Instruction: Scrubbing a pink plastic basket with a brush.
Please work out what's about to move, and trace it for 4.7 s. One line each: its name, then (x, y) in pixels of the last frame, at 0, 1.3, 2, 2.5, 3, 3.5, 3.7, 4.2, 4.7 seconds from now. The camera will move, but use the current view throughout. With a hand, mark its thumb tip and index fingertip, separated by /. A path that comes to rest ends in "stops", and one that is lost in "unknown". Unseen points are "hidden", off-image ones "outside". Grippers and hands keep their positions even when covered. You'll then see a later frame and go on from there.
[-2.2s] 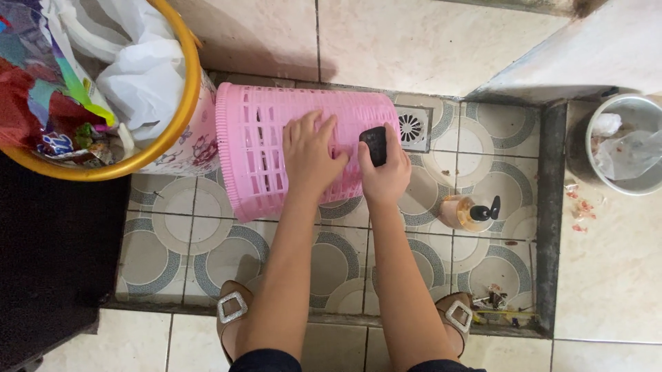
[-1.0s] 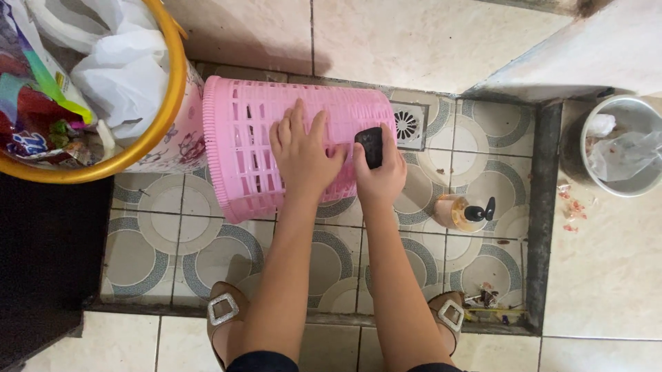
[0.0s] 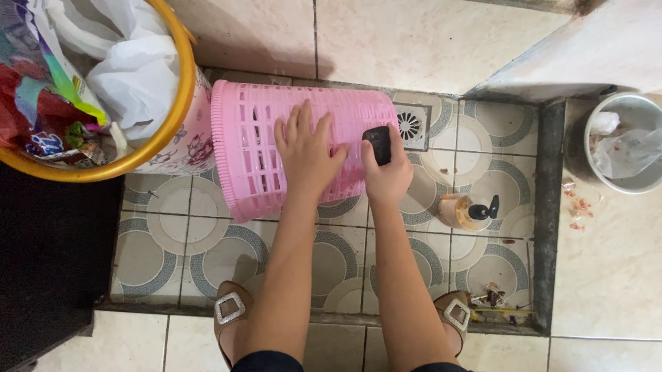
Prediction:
left hand: (346, 148)/(330, 116) (356, 145)/(331, 115) (350, 141)/(334, 118) (356, 144)/(333, 103) (353, 153)/(343, 106) (356, 158)/(343, 109) (359, 153)/(344, 108) (356, 146)/(335, 104) (360, 145)/(335, 103)

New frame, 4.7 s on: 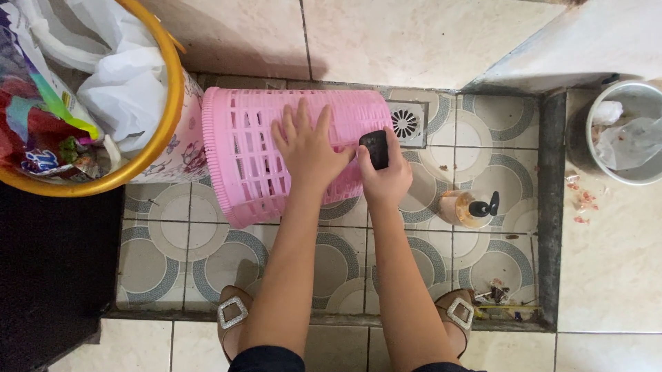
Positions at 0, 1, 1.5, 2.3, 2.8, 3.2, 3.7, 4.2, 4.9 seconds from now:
pink plastic basket: (292, 154) (294, 154) (292, 161) (291, 161) (292, 161) (289, 164) stops
black scrub brush: (373, 149) (385, 142) (370, 134) (322, 147) (338, 143) (371, 139) (373, 133) (379, 129) (335, 138)
left hand: (353, 148)/(326, 105) (321, 135)/(297, 103) (295, 126)/(292, 111) (293, 132)/(289, 113) (295, 133)/(290, 115) (294, 133)/(291, 119) stops
right hand: (361, 148)/(387, 128) (373, 137)/(402, 124) (353, 132)/(389, 115) (309, 149)/(340, 121) (326, 145)/(357, 121) (358, 138)/(391, 124) (360, 131)/(393, 115) (367, 126)/(403, 111) (327, 139)/(359, 119)

